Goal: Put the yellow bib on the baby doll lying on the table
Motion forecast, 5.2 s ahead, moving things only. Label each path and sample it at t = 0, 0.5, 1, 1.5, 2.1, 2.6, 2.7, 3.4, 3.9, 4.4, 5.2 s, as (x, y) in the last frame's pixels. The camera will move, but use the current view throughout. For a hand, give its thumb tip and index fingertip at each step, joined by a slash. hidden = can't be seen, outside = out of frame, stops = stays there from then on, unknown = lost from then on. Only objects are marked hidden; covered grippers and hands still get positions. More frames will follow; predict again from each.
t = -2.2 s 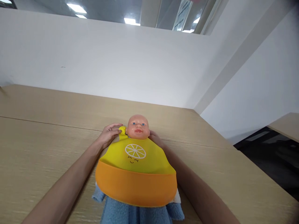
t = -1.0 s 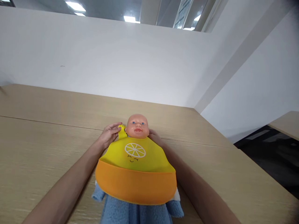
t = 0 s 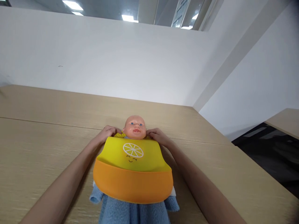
yellow bib with orange pocket: (133, 165) (132, 163) (131, 161) (132, 163) (133, 161) (131, 157) (131, 156) (134, 158) (132, 158) (132, 177) (132, 177)
baby doll in blue onesie: (134, 185) (134, 185) (134, 185) (134, 185) (134, 185) (134, 185) (134, 185) (134, 185) (134, 185) (134, 185) (131, 198)
left hand: (117, 134)/(122, 136) (118, 142)/(124, 134) (119, 140)/(123, 138) (120, 138)/(123, 138) (117, 140)/(122, 136) (116, 139)/(120, 136) (115, 138)/(120, 134) (114, 142)/(115, 133) (81, 215)/(85, 203) unknown
right hand: (150, 136)/(144, 139) (151, 142)/(145, 138) (150, 139)/(145, 138) (149, 139)/(147, 138) (149, 141)/(146, 138) (149, 140)/(145, 138) (149, 140)/(145, 137) (150, 140)/(147, 135) (165, 168)/(160, 163) outside outside

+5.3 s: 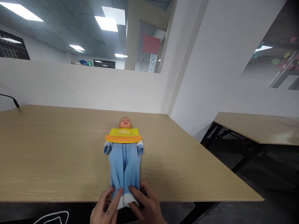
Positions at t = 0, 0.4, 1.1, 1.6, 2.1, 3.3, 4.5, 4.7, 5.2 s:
left hand: (112, 204)/(122, 191) (112, 203)/(122, 192) (113, 203)/(121, 192) (102, 161)/(103, 155) (109, 148)/(108, 143) (109, 147)/(109, 144) (109, 149)/(109, 145) (109, 151)/(109, 146) (108, 152)/(109, 147)
right hand: (132, 202)/(130, 188) (134, 202)/(132, 189) (135, 205)/(132, 191) (148, 157)/(147, 152) (141, 147)/(142, 149) unknown

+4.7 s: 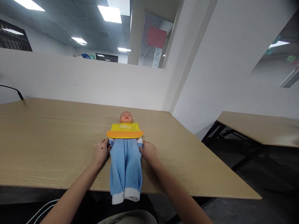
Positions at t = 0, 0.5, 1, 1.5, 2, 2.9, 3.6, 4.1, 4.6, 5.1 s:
left hand: (109, 144)/(110, 140) (109, 145)/(110, 141) (110, 143)/(109, 138) (110, 141)/(109, 137) (110, 144)/(112, 140) (110, 145)/(112, 141) (111, 143)/(112, 140) (108, 138)/(111, 138) (103, 133)/(107, 134) (108, 119)/(115, 124)

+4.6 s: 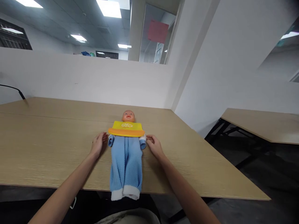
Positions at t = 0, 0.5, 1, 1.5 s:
left hand: (104, 132)/(107, 133) (109, 117)/(116, 122) (117, 115)/(122, 119) (115, 118)/(124, 121)
right hand: (147, 141)/(146, 137) (143, 122)/(141, 124) (136, 119)/(134, 120) (136, 120)/(130, 121)

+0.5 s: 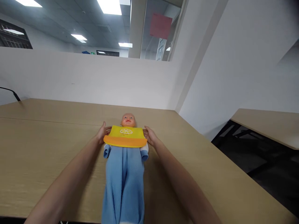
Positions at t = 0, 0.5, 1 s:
yellow bib with orange pocket: (126, 136) (126, 136) (127, 142)
left hand: (106, 122)/(115, 127) (115, 119)/(121, 123) (112, 122)/(123, 125)
right hand: (144, 127)/(142, 129) (136, 123)/(134, 125) (136, 125)/(130, 126)

